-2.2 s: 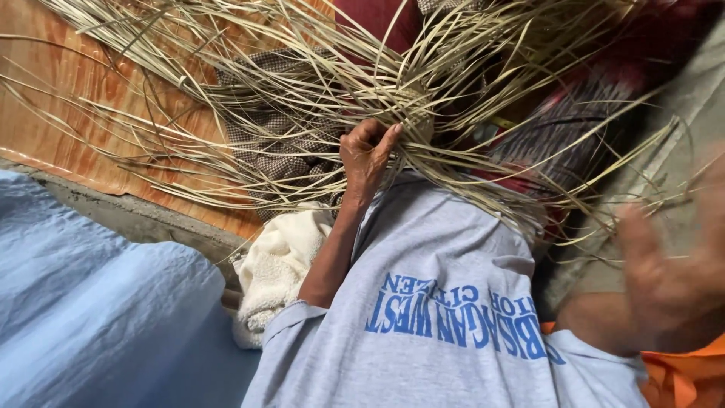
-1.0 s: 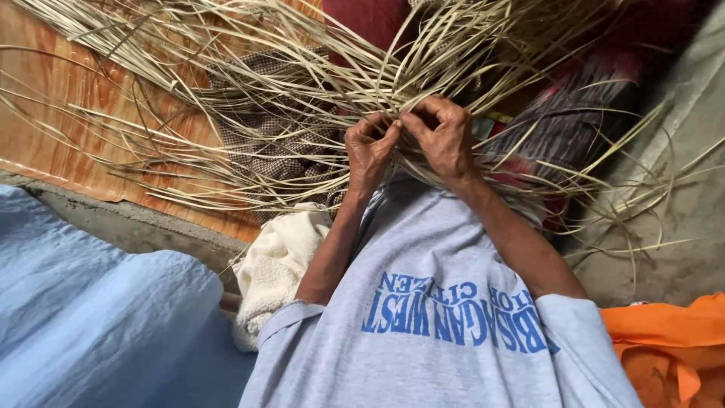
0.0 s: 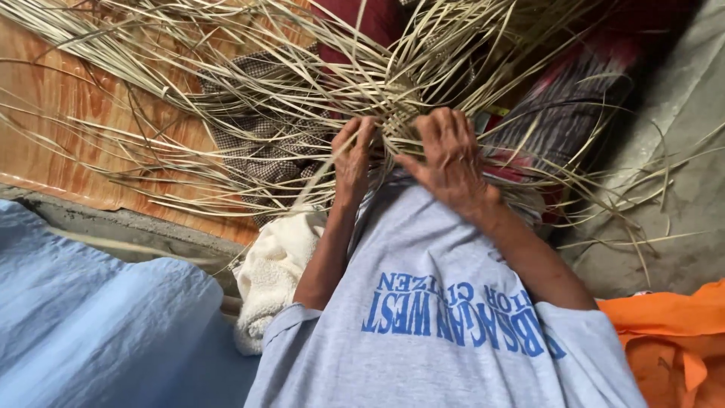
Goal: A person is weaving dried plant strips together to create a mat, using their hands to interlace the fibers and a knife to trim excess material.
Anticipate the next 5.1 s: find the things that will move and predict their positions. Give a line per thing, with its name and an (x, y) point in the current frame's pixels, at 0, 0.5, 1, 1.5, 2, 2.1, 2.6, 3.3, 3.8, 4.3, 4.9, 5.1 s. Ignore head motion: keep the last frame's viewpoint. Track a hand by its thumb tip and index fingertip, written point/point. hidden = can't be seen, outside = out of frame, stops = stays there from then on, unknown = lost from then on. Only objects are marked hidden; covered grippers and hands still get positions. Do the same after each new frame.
partly woven straw mat with long loose ends: (399, 110) (398, 106) (398, 108) (398, 106) (399, 107) (399, 107) (400, 107) (400, 114) (400, 110) (390, 112) (391, 116) (384, 116)
left hand: (372, 118)/(378, 127) (388, 136)/(386, 121) (373, 125)/(369, 134) (376, 129)/(375, 137) (378, 132)/(378, 138) (378, 132)/(378, 139) (381, 130)/(384, 142) (379, 128)/(380, 138) (379, 130)/(381, 139) (383, 136)/(384, 142) (378, 135)/(382, 142) (376, 129)/(375, 143)
right hand: (391, 158)/(415, 131) (397, 150)/(416, 136) (399, 149)/(416, 137) (401, 148)/(418, 136) (401, 149)/(417, 138) (400, 149)/(417, 138) (402, 150)/(419, 137) (461, 179)/(469, 163) (615, 214)/(625, 144) (382, 124)/(380, 122) (354, 123)/(358, 121) (357, 135)/(360, 135)

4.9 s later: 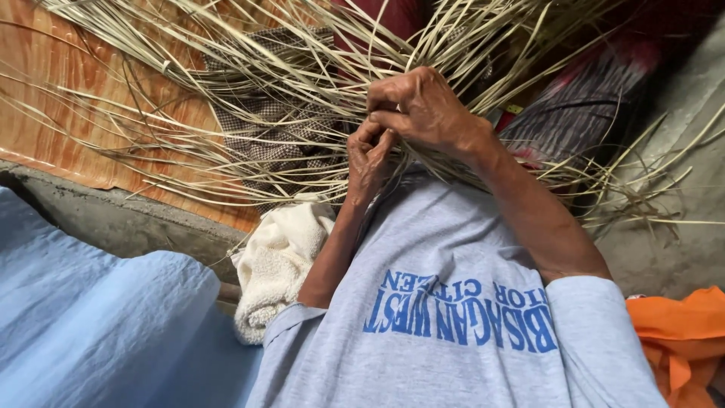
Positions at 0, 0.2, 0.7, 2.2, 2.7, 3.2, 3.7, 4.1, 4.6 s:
partly woven straw mat with long loose ends: (410, 111) (405, 111) (406, 110) (425, 112) stops
knife with yellow-green handle: hidden hidden hidden hidden hidden hidden hidden (571, 90) (587, 108)
left hand: (396, 129)/(398, 137) (394, 124)/(390, 138) (394, 131)/(398, 134) (403, 130)/(402, 141) (402, 129)/(401, 138) (403, 130)/(402, 140) (398, 127)/(401, 137) (400, 132)/(402, 129) (410, 135)/(412, 124)
right hand: (371, 116)/(377, 114) (377, 129)/(381, 129) (413, 151)/(415, 145) (500, 98)/(504, 96) (480, 109)/(493, 91) (500, 76)/(527, 55) (520, 69)/(529, 61) (593, 91)/(569, 79) (606, 108)/(608, 97)

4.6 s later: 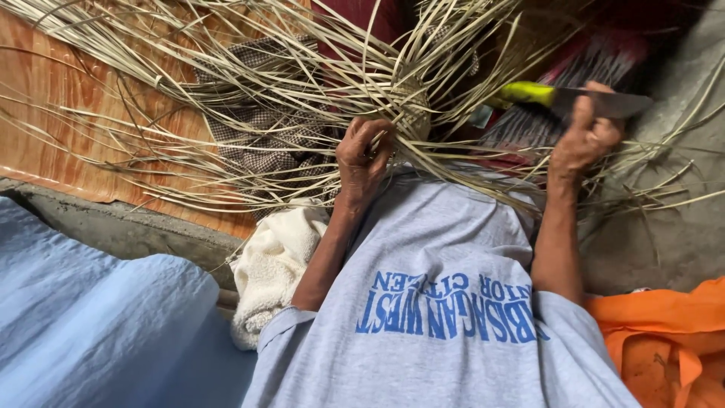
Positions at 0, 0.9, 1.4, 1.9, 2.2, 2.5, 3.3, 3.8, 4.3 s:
knife with yellow-green handle: (572, 100) (448, 155) (451, 140) (442, 131) (431, 135) (428, 135) (507, 100) (541, 114) (478, 145)
left hand: (393, 136)/(394, 125) (394, 131)/(394, 128) (398, 133)/(407, 129) (408, 131)/(405, 130) (414, 125)/(408, 134) (408, 124)/(405, 135) (407, 133)/(404, 134) (364, 134)/(365, 116) (449, 171)/(435, 178)
right hand: (591, 99)/(592, 88) (420, 121)/(431, 146) (419, 108)/(448, 137) (409, 109)/(439, 131) (383, 102)/(412, 117) (382, 110)/(412, 124) (489, 57)/(511, 89) (525, 71)/(544, 100) (438, 133)/(470, 146)

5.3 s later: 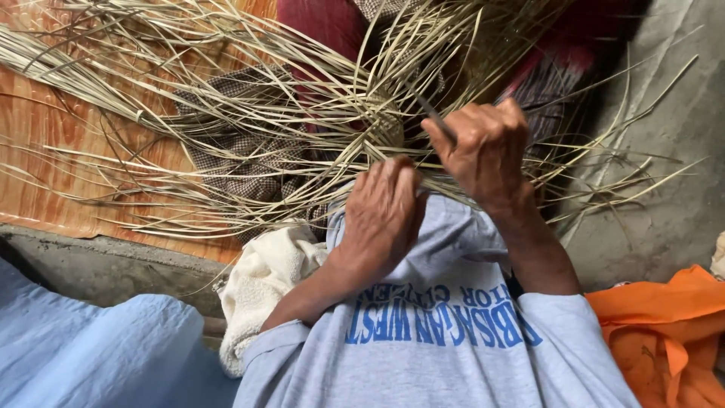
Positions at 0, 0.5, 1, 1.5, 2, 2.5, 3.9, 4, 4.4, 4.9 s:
knife with yellow-green handle: (451, 138) (477, 129) (628, 96) (573, 65) (511, 81) (550, 65) hidden hidden hidden hidden
single long dried plant strip: hidden hidden (222, 195) (272, 140) (276, 149) (290, 143) (476, 71) (461, 82) (392, 138) (359, 185)
left hand: (423, 187)/(417, 175) (410, 204)/(400, 215) (233, 212)/(231, 216) (265, 148)/(263, 141) (280, 145)/(279, 141) (294, 146)/(292, 139) (324, 144)/(309, 134) (337, 143)/(336, 137) (363, 130)/(362, 130) (364, 137)/(367, 141)
right hand: (423, 123)/(455, 139) (451, 117)/(481, 118) (640, 50)/(635, 74) (582, 45)/(571, 48) (517, 49)/(505, 76) (565, 43)/(543, 55) (479, 87)/(477, 77) (449, 86)/(458, 95) (393, 134)/(394, 135) (383, 158)/(399, 135)

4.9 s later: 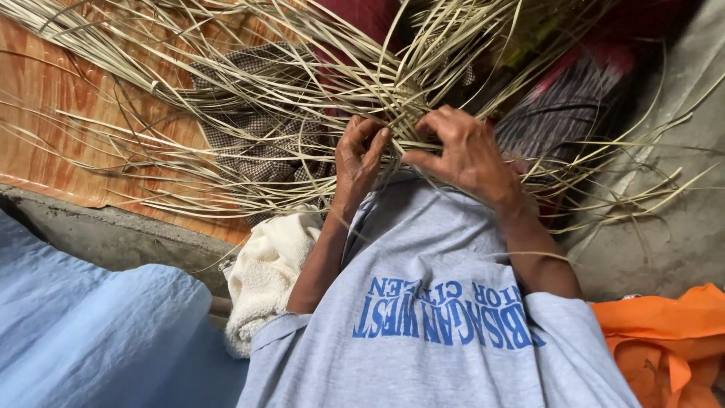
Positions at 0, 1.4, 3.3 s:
single long dried plant strip: (379, 181) (347, 237) (347, 237)
right hand: (407, 155)/(425, 131) (422, 121)/(450, 158) unknown

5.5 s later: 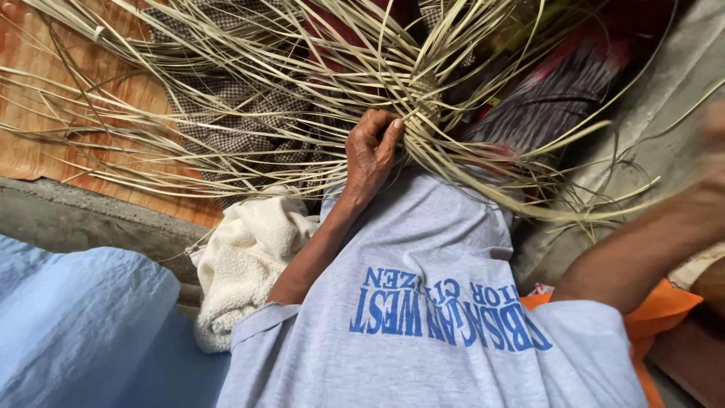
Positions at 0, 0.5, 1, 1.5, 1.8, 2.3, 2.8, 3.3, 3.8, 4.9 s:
right hand: (714, 114)/(717, 135) (412, 140)/(432, 132) (426, 153)/(431, 154) (382, 108)/(381, 108) (409, 127)/(396, 105) (391, 109)/(401, 104) (440, 142)/(438, 143) (466, 128)/(467, 124) (421, 137)/(429, 133) (409, 96)/(416, 103)

